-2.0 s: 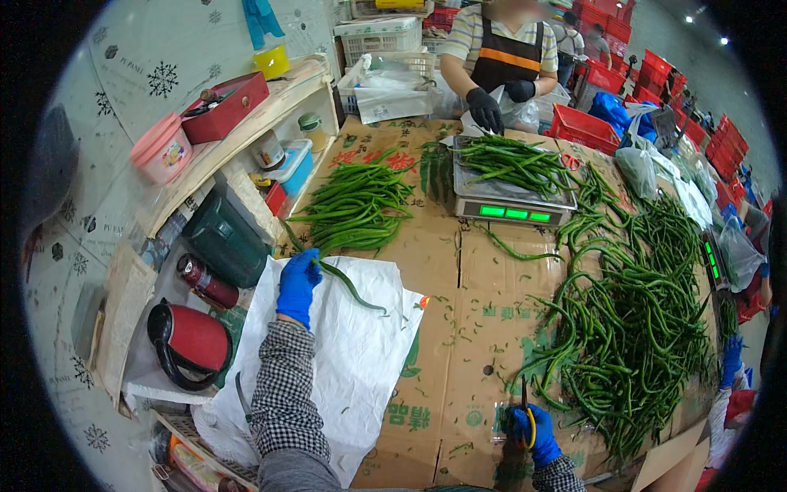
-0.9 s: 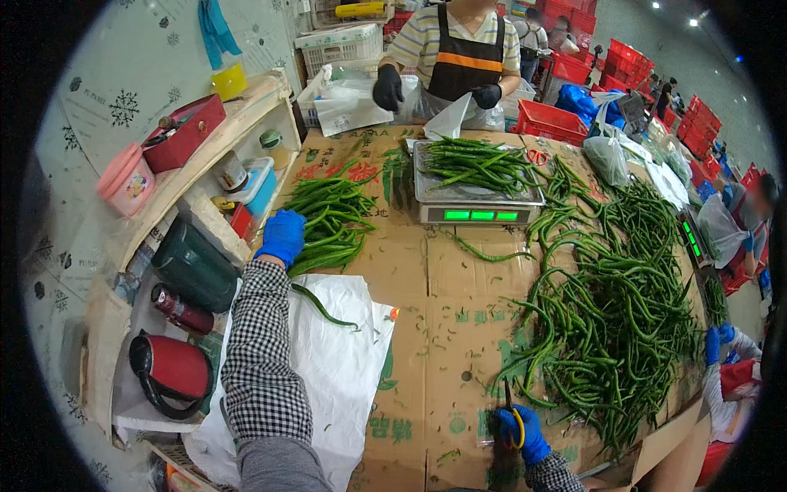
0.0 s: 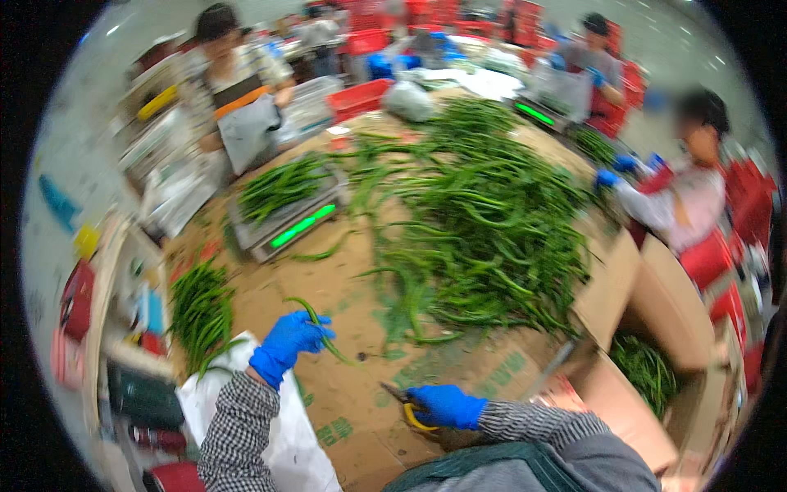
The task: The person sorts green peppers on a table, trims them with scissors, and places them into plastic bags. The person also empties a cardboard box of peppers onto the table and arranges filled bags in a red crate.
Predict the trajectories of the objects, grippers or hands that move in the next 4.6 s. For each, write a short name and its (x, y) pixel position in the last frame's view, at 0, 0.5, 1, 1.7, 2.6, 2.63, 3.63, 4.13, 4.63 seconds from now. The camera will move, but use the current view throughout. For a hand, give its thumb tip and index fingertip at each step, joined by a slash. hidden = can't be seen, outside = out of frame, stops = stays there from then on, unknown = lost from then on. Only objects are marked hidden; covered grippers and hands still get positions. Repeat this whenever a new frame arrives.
scissors with red and yellow handles: (411, 407) (428, 399) stops
open cardboard pepper box: (646, 351) (646, 351) (646, 351) (646, 351) (646, 351) (646, 351) (647, 374) (611, 337) (621, 349)
large heap of green peppers: (492, 228) (492, 228) (493, 200) (503, 166) (524, 169) stops
curved green pepper: (318, 328) (466, 317) stops
left hand: (322, 327)/(326, 319) (421, 299)/(394, 242) (479, 284)/(444, 237) (501, 236)/(490, 199) (564, 260)/(569, 238) (571, 274)/(580, 251) (667, 453)/(663, 439) (662, 447)/(657, 444) (700, 450)/(692, 440)
right hand: (416, 413)/(414, 403) (487, 354)/(506, 315) (509, 274)/(541, 247) (552, 218)/(569, 197) (586, 355)/(594, 334) (605, 362)/(613, 344) (621, 479)/(620, 475) (575, 452)/(570, 444) (622, 423)/(612, 415)

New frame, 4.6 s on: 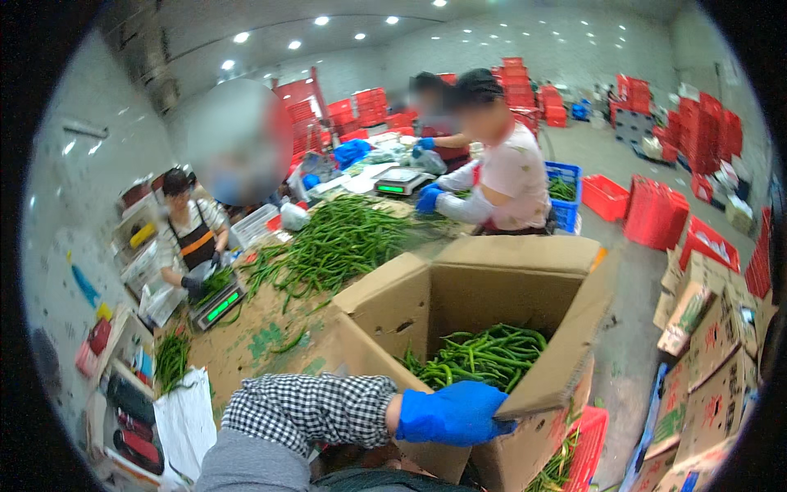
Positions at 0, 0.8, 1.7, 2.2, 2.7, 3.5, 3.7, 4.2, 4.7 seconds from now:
open cardboard pepper box: (473, 351) (513, 309) (279, 217) (265, 202) (248, 197) (269, 169) (272, 163) (259, 144) (290, 119)
left hand: (519, 429)/(511, 417) (341, 393)/(356, 377) (277, 292)/(292, 288) (266, 272)/(279, 266) (259, 255)/(270, 254) (275, 235)/(280, 231) (282, 231)/(288, 230) (267, 204)/(273, 197) (285, 249)/(290, 255)
right hand: (533, 427)/(519, 422) (500, 327)/(513, 325) (257, 189)/(269, 165) (239, 159)/(243, 139) (222, 147)/(223, 132) (253, 116)/(251, 100) (263, 112)/(260, 92) (242, 157)/(222, 150) (286, 149)/(275, 136)

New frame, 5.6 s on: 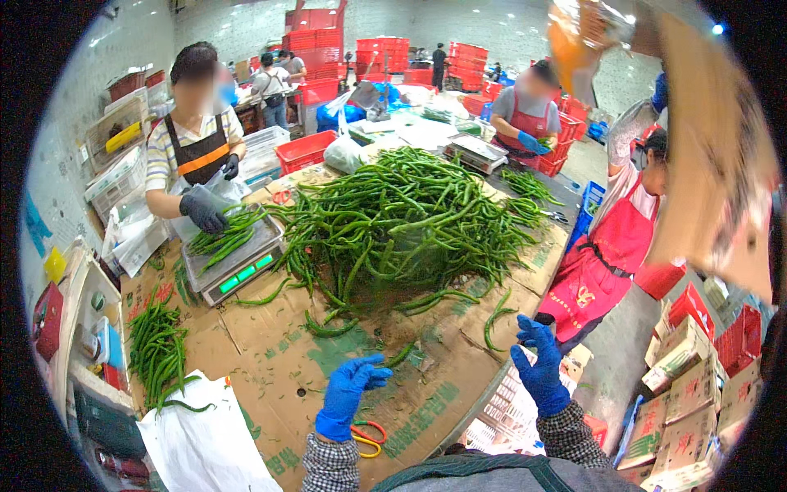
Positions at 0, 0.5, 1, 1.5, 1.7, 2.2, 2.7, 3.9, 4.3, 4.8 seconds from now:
left hand: (369, 365)/(379, 358) (382, 384)/(392, 379) (362, 387)/(368, 384) (434, 263)/(423, 248) (432, 212)/(427, 188) (400, 269)/(395, 243) (427, 250)/(425, 257) (408, 257)/(411, 259) (417, 251)/(421, 254) (416, 258)/(417, 257)
right hand: (515, 350)/(524, 321) (509, 379)/(517, 354) (490, 358)/(489, 337) (488, 282)/(479, 271) (483, 253)/(476, 243) (462, 204)/(457, 215) (450, 251)/(444, 249) (448, 181)/(450, 175) (468, 174)/(468, 158) (423, 167)/(416, 161)

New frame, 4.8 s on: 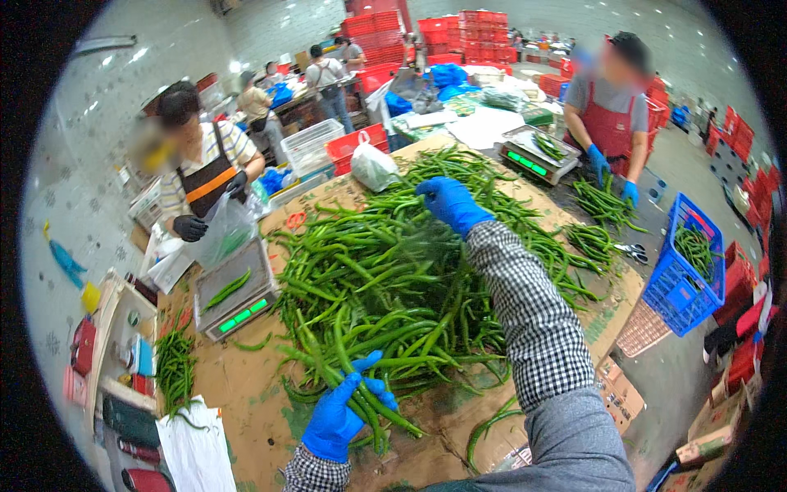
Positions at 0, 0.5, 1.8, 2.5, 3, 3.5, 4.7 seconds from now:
bunch of long green peppers: (350, 387) (337, 395) (281, 469) (309, 468) (316, 467) (313, 468) (370, 457)
left hand: (354, 374)/(375, 357) (337, 384)/(356, 365) (305, 463)/(317, 450) (301, 454)/(310, 445) (312, 455)/(318, 446) (309, 457)/(315, 438) (383, 453)/(390, 443)
right hand: (430, 201)/(421, 192) (433, 168)/(434, 162) (378, 445)/(374, 435) (399, 370)/(388, 356) (392, 422)/(390, 411) (435, 409)/(435, 398) (389, 475)/(388, 455)

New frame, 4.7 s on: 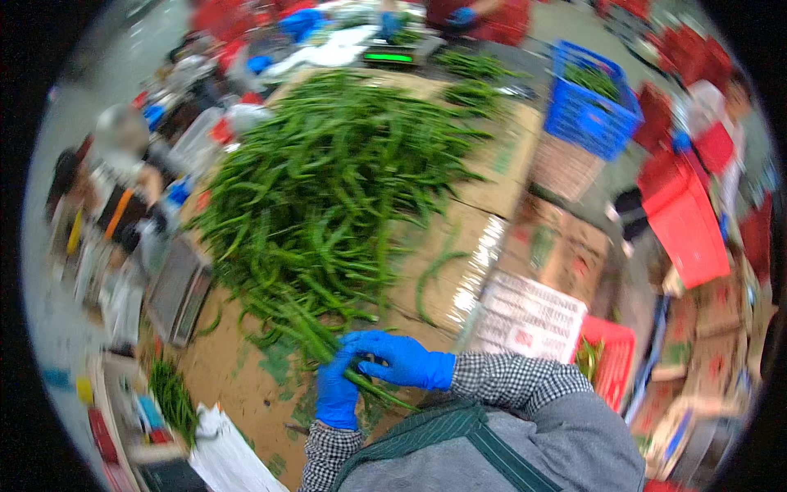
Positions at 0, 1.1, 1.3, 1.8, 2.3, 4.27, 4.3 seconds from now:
red crate of filled bags: (685, 224) (676, 261) (661, 271) (615, 287) (582, 306) (530, 289) (530, 289)
bunch of long green peppers: (338, 359) (396, 340) (398, 354) (344, 396) (328, 413) (292, 402) (292, 400)
long straight green pepper: hidden hidden hidden hidden hidden (375, 231) (362, 247)
left hand: (346, 347)/(350, 336) (399, 326)/(404, 314) (398, 340)/(405, 327) (342, 386)/(351, 367) (330, 407)/(337, 385) (293, 391)/(294, 379) (294, 386)/(295, 374)
right hand: (364, 367)/(351, 347) (675, 310)/(682, 299) (658, 322)/(667, 306) (556, 364)/(573, 339) (512, 386)/(530, 374) (367, 229)/(366, 217) (354, 251)/(352, 240)

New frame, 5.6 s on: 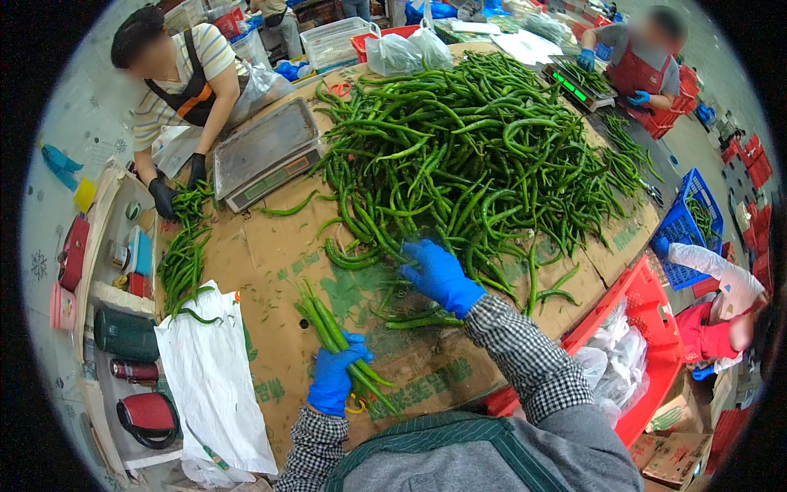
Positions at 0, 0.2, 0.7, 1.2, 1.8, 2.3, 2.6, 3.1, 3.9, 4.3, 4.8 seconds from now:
bunch of long green peppers: (341, 347) (327, 356) (328, 349) (325, 340) (308, 344) (314, 342) (325, 341) (321, 338) (336, 321) (323, 325) (322, 314)
left hand: (360, 350)/(358, 339) (342, 352)/(342, 338) (338, 340)/(342, 330) (332, 332)/(340, 320) (312, 334)/(321, 323) (317, 332)/(326, 321) (330, 329)/(339, 319) (325, 324)/(333, 322) (346, 313)/(351, 305) (334, 320)/(342, 312) (334, 309)/(340, 305)
right hand: (403, 276)/(406, 258) (412, 305)/(414, 296) (370, 276)/(364, 259) (360, 239)/(361, 233) (379, 236)/(370, 222) (408, 230)/(413, 209) (412, 231)/(411, 202) (445, 145)/(431, 120) (487, 122)/(493, 113) (450, 174)/(446, 162) (460, 98)/(447, 67)

